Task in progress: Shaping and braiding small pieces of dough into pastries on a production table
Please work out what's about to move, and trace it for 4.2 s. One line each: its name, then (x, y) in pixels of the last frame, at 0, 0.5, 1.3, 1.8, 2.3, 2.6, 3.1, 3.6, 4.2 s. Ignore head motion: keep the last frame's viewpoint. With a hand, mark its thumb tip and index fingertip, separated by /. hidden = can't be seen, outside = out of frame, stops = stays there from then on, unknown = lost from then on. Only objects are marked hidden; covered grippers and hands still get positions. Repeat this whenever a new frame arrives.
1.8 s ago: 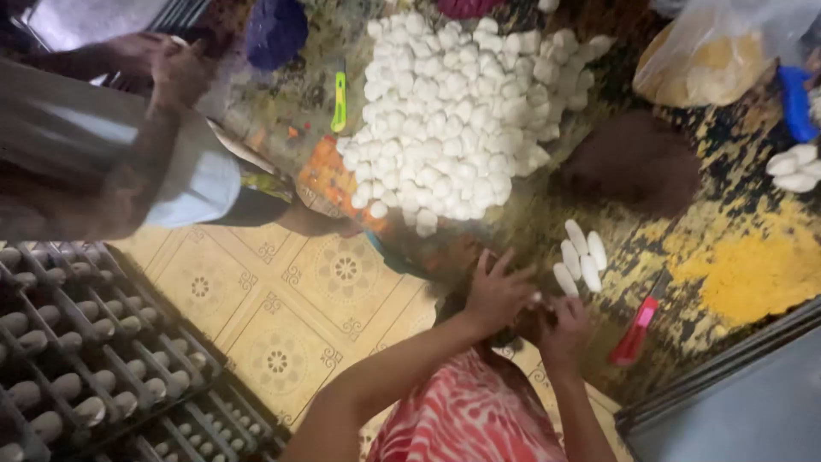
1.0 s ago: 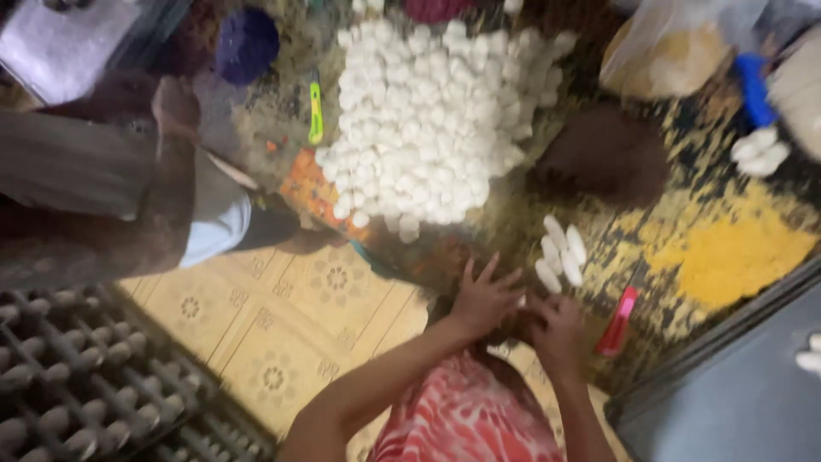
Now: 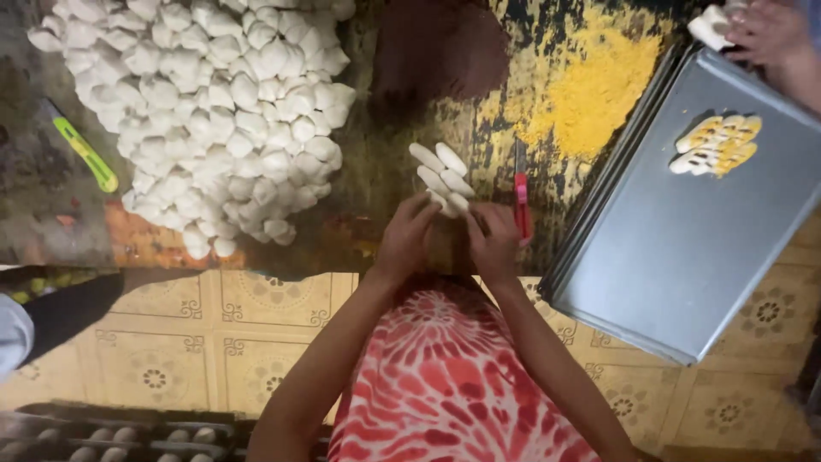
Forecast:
red utility knife: (522, 203) (526, 189) (484, 246) (481, 245) (471, 227) (470, 244) (470, 242) (457, 231) (454, 226)
cluster of dough rolls: (441, 175) (442, 179) (447, 179) (439, 174) (439, 158) (440, 167) stops
left hand: (433, 220)/(439, 204) (452, 207)/(445, 166) (447, 193)/(448, 161) (450, 191)/(453, 161) (446, 184)/(448, 154) (449, 196)/(449, 169) (443, 185)/(442, 159) (428, 185)/(427, 159) (424, 190)/(424, 160)
right hand: (462, 212)/(467, 207) (511, 204)/(530, 200) (470, 240)/(480, 205) (464, 238)/(458, 201) (456, 209)/(453, 169) (450, 232)/(445, 195) (453, 233)/(449, 195) (434, 217)/(431, 179) (432, 215)/(428, 177)

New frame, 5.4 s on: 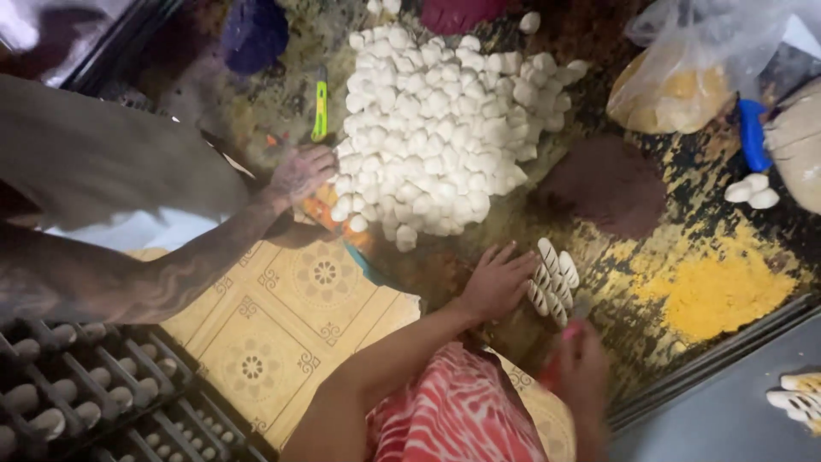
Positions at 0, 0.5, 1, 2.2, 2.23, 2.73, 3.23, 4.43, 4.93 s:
red utility knife: (564, 349) (605, 340) (604, 333) (615, 341) stops
cluster of dough rolls: (553, 281) (555, 286) (557, 278) (745, 277) (746, 276) (788, 321) outside outside outside
left hand: (530, 283)/(540, 257) (527, 286)/(571, 248) (534, 278)/(571, 256) (727, 302)/(770, 300) (728, 301)/(770, 300) (771, 328)/(793, 310) outside (580, 80)/(576, 55) (556, 203)/(551, 199)
right hand: (567, 336)/(572, 324) (533, 312)/(590, 283) (540, 297)/(574, 267) (624, 402)/(643, 397) (626, 404)/(644, 399) (717, 416)/(729, 412) outside (626, 301)/(641, 296) (616, 230)/(623, 228)

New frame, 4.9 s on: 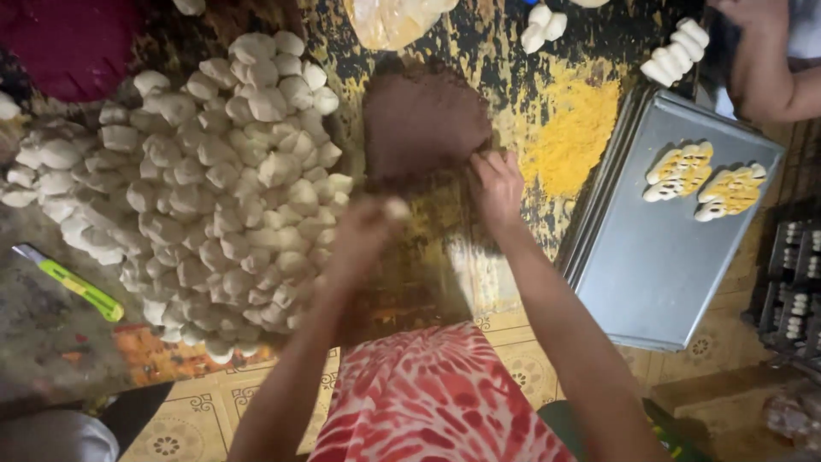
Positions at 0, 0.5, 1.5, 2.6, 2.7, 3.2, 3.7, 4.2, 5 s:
small white dough piece: (395, 208) (446, 252) (441, 262) (441, 278) (442, 261) (435, 258) (420, 235) stops
small white dough piece: hidden hidden hidden hidden hidden hidden (365, 255) (427, 283) (437, 287)
left hand: (401, 217)/(394, 206) (452, 259)/(447, 249) (435, 280)/(432, 267) (451, 291)/(445, 278) (444, 285)/(441, 273) (374, 262)/(364, 254) (372, 266)/(365, 248) (440, 297)/(429, 282) (433, 283)/(432, 286)
right hand: (467, 164)/(471, 160) (467, 269)/(464, 258) (441, 277)/(447, 267) (451, 278)/(449, 271) (451, 278)/(449, 270) (455, 280)/(448, 274) (477, 170)/(488, 151) (461, 197)/(466, 197) (449, 289)/(442, 279)

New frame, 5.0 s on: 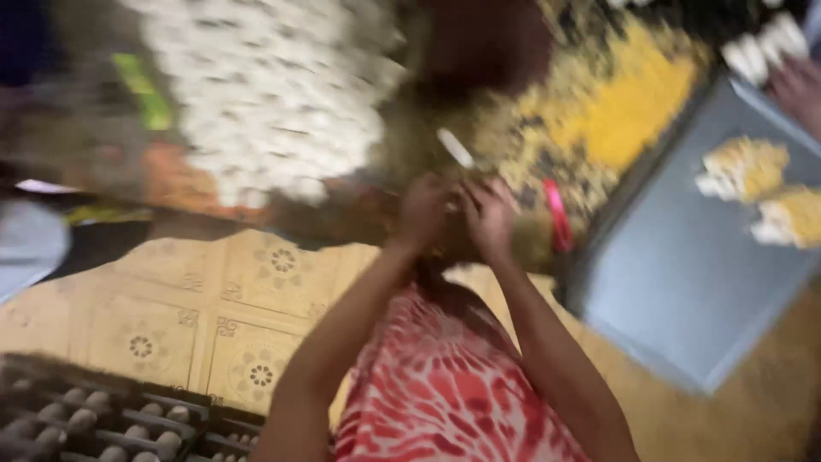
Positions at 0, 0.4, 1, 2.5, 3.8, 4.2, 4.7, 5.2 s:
small white dough piece: (454, 200) (457, 209) (452, 198) (475, 148) (474, 157) stops
left hand: (452, 188)/(450, 193) (449, 215)/(447, 201) (450, 210)/(448, 190) (317, 190)/(313, 181) (465, 199)/(463, 188) (456, 207)/(455, 195) (452, 207)/(452, 190) (455, 214)/(454, 196)
right hand: (466, 195)/(462, 180) (455, 209)/(464, 200) (448, 207)/(454, 195) (476, 146)/(479, 152) (465, 214)/(465, 206) (459, 202)/(465, 194) (461, 212)/(470, 208) (460, 215)/(462, 202)

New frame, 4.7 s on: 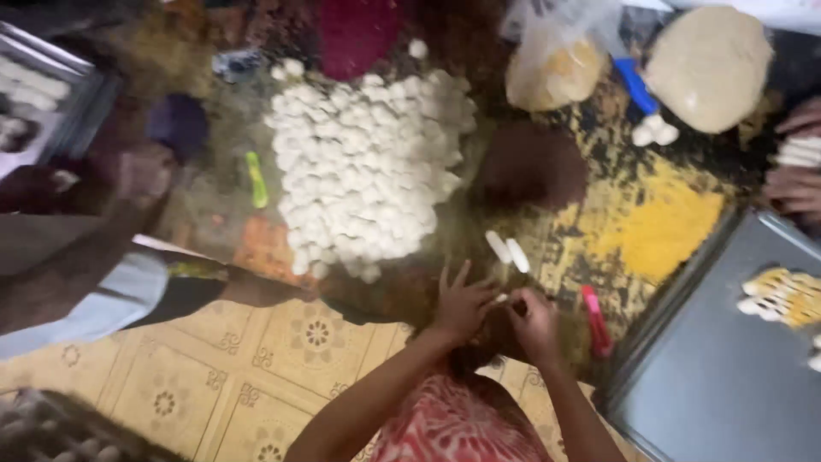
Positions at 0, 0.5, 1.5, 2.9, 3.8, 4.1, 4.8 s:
small white dough piece: (502, 298) (498, 285) (490, 269) (497, 261) stops
small white dough piece: hidden hidden hidden (496, 285) (487, 306) (479, 293) (484, 312)
left hand: (496, 291)/(497, 276) (499, 298)/(498, 281) (476, 300)/(480, 273) (497, 288)/(493, 276) (481, 302)/(487, 287) (477, 297)/(479, 282) (485, 310)/(481, 302)
right hand: (503, 296)/(512, 294) (502, 300)/(505, 288) (498, 276)/(503, 269) (527, 272)/(528, 266) (486, 300)/(491, 295) (485, 303)/(487, 290) (492, 314)/(491, 303)

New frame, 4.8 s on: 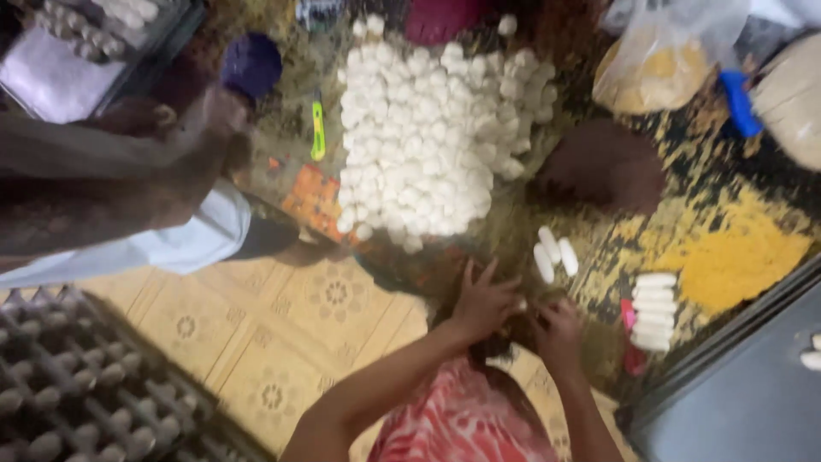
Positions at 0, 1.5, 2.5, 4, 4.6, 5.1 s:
small white dough piece: (522, 305) (562, 273) stops
left hand: (527, 303)/(523, 294) (533, 165)/(535, 158) (546, 291)/(543, 282) (523, 295)/(524, 281) (538, 301)/(543, 287) (533, 303)/(536, 291)
right hand: (528, 309)/(530, 298) (614, 240)/(619, 240) (573, 298)/(574, 291) (529, 297)/(538, 286) (538, 306)/(543, 291) (534, 306)/(540, 293)

